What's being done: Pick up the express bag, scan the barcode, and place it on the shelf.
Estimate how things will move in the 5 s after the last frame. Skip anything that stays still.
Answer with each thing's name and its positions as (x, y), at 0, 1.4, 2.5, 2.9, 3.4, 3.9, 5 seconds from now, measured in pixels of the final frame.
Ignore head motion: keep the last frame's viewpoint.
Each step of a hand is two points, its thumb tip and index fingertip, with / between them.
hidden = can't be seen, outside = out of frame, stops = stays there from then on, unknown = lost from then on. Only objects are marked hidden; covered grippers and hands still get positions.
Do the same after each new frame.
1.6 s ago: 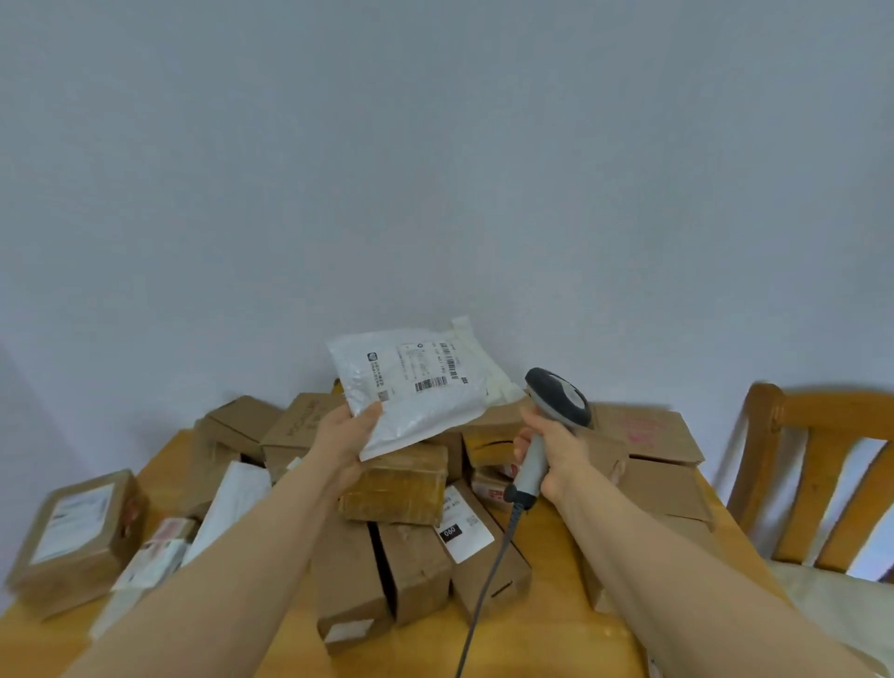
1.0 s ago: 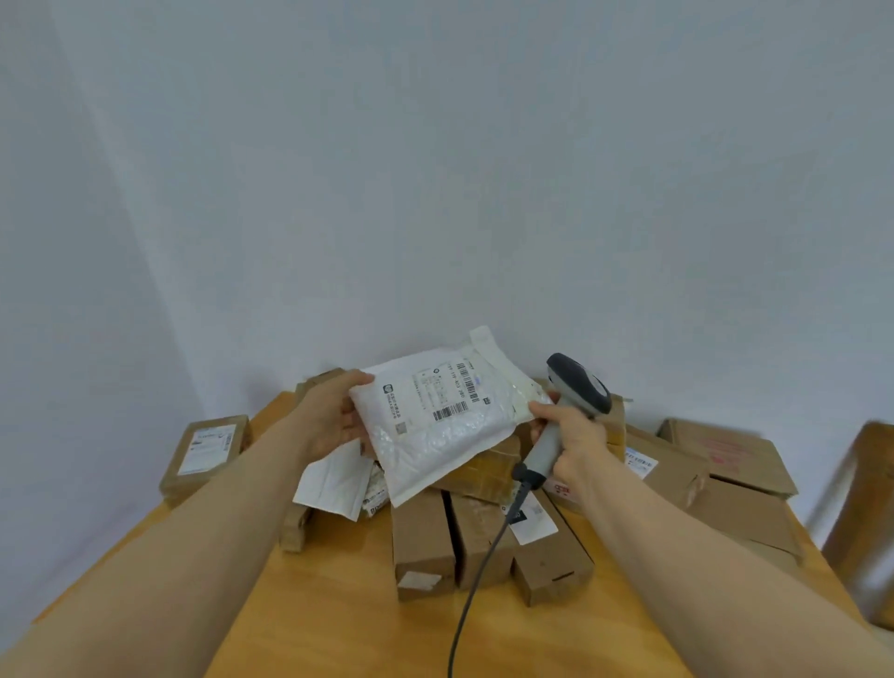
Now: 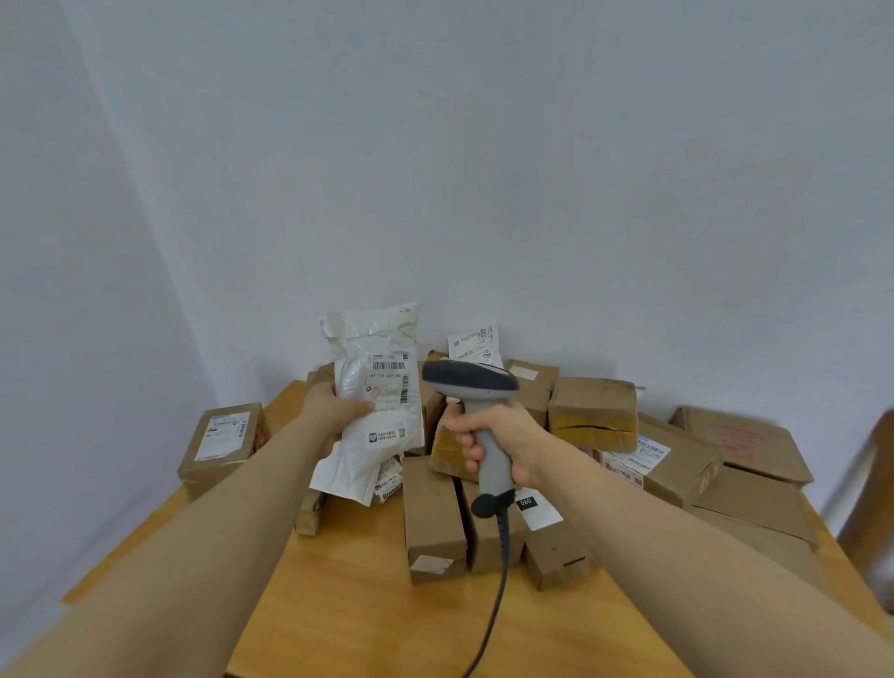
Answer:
white express bag: (377, 389) (344, 447) hidden hidden hidden hidden hidden
gray barcode scanner: (479, 407) (434, 424) hidden hidden hidden hidden hidden
left hand: (377, 410)/(359, 398) (320, 475)/(330, 450) unknown
right hand: (442, 429)/(451, 424) (399, 433)/(411, 423) unknown

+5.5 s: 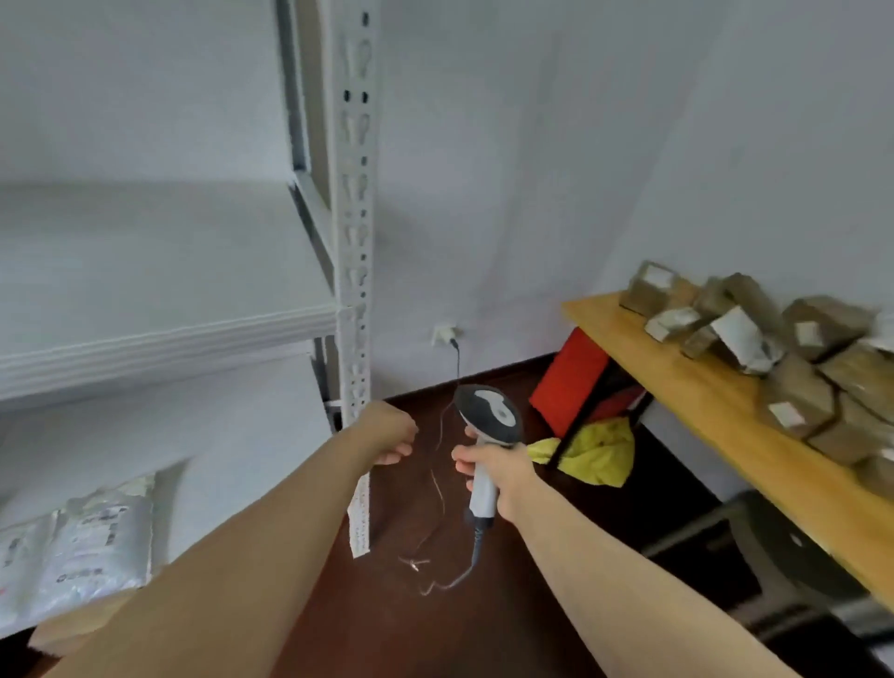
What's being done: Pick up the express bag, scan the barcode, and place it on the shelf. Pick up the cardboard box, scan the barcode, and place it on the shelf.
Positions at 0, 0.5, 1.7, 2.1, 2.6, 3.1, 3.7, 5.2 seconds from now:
gray barcode scanner: (487, 438) (878, 500) outside outside outside (877, 371) (888, 344) outside
long cardboard box with blue lettering: (796, 398) (796, 398) (822, 384) (794, 388) (779, 377) (801, 357) (818, 338) (828, 292)
left hand: (408, 436)/(415, 433) (724, 456)/(728, 444) (872, 412)/(838, 383) (837, 418)/(788, 375) (808, 379)/(800, 388) (798, 345)/(803, 359) (868, 349)/(816, 351) (891, 304)/(854, 316)
right hand: (451, 460)/(462, 446) (820, 492)/(839, 486) outside outside (878, 420)/(882, 418) (843, 364)/(842, 366) (847, 351)/(867, 342) (884, 314)/(886, 321)

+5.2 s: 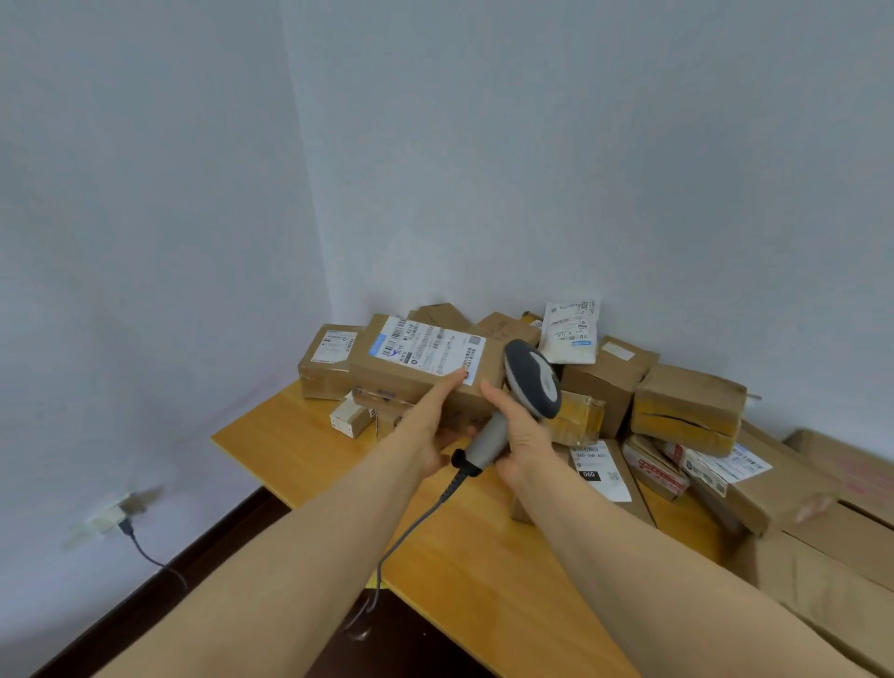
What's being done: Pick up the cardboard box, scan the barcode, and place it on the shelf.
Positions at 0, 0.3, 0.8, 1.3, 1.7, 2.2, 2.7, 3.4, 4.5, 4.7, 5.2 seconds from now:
gray barcode scanner: (518, 398) (503, 400) (486, 396) (480, 400) (468, 408) (371, 542) outside hidden hidden hidden hidden
long cardboard box with blue lettering: (426, 363) (401, 364) (373, 386) (356, 389) (355, 396) (258, 570) hidden hidden hidden hidden hidden
left hand: (474, 374)/(459, 390) (428, 401)/(382, 392) (395, 424)/(348, 398) (384, 428)/(347, 402) (376, 433)/(355, 414) (266, 611)/(277, 589) outside unknown
right hand: (474, 388)/(488, 389) (468, 403)/(480, 415) (454, 423)/(470, 421) (446, 429)/(463, 425) (432, 426)/(446, 419) (323, 560)/(331, 550) outside unknown

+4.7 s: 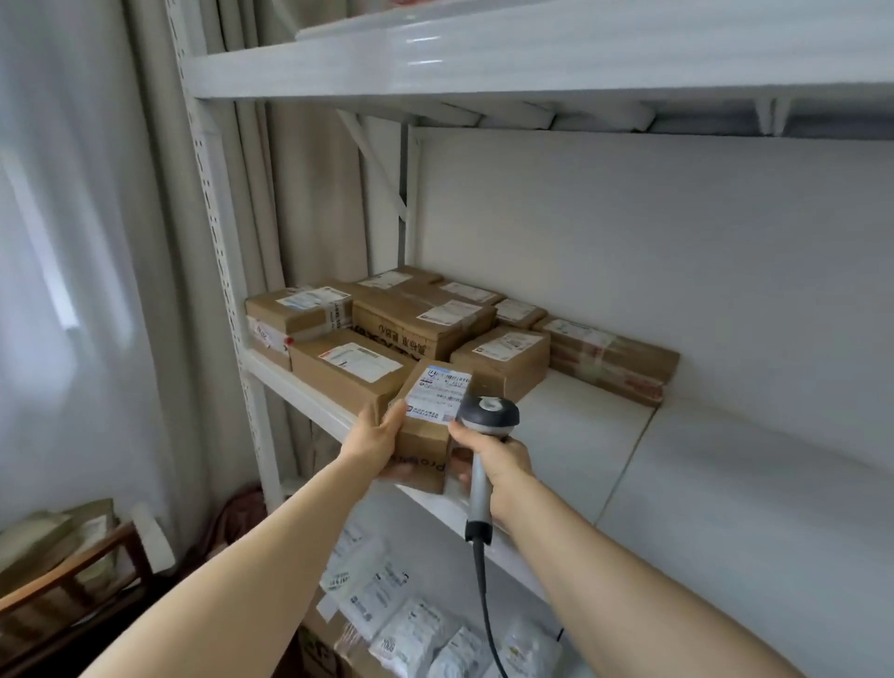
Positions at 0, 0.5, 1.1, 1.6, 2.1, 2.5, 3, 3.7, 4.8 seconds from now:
gray barcode scanner: (486, 440) (503, 442) outside hidden hidden hidden hidden hidden hidden
long cardboard box with blue lettering: (427, 422) (432, 396) (428, 402) stops
left hand: (409, 394)/(394, 403) (441, 409)/(427, 375) (726, 644)/(700, 528) unknown
right hand: (441, 425)/(460, 432) (465, 424)/(478, 436) outside unknown

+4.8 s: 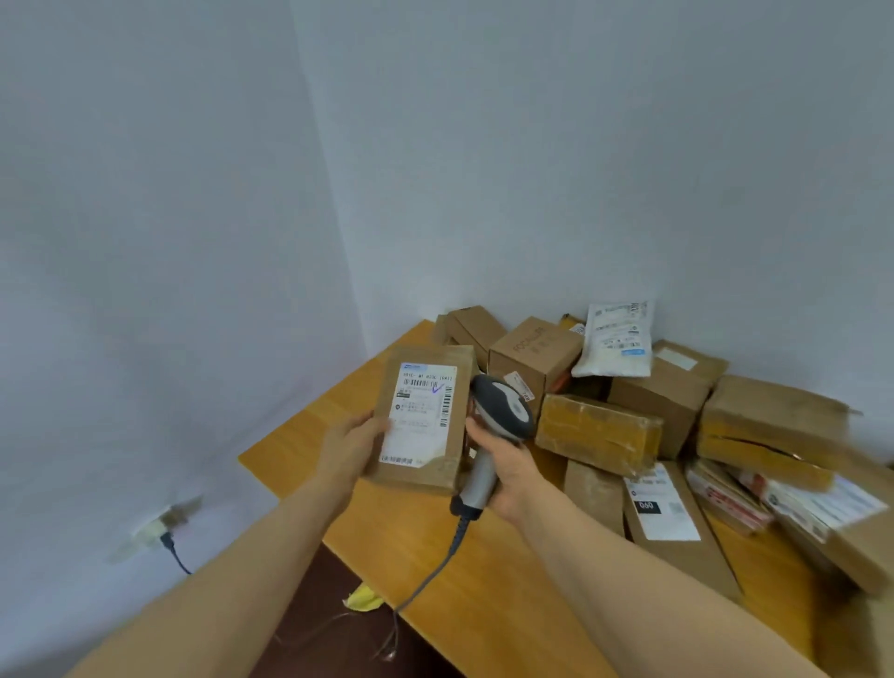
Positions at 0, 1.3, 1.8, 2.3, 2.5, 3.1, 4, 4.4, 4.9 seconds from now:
gray barcode scanner: (494, 431) (412, 408) (398, 410) (322, 455) (212, 538) hidden hidden hidden hidden
taped cardboard box with large white label: (422, 418) (298, 380) (281, 390) (212, 468) (68, 599) hidden hidden hidden hidden
left hand: (388, 416)/(389, 412) (316, 425)/(267, 402) (303, 435)/(252, 408) (207, 507)/(225, 481) (76, 645)/(96, 611) unknown
right hand: (451, 423)/(460, 425) (374, 433)/(386, 433) (358, 435)/(368, 435) (278, 468)/(295, 459) (160, 583)/(173, 565) unknown

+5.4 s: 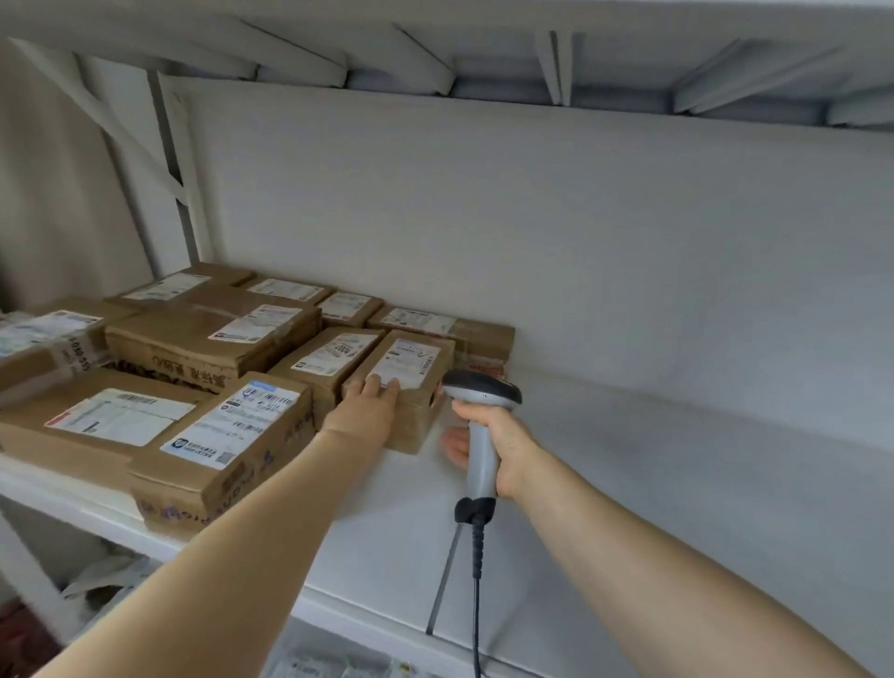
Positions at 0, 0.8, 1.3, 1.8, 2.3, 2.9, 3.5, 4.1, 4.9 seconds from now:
gray barcode scanner: (482, 419) outside hidden hidden hidden hidden hidden hidden hidden
taped cardboard box with large white label: (402, 386) (462, 443) hidden hidden hidden hidden hidden hidden hidden
left hand: (372, 415)/(392, 371) (757, 613)/(744, 552) unknown
right hand: (444, 411)/(450, 422) outside unknown

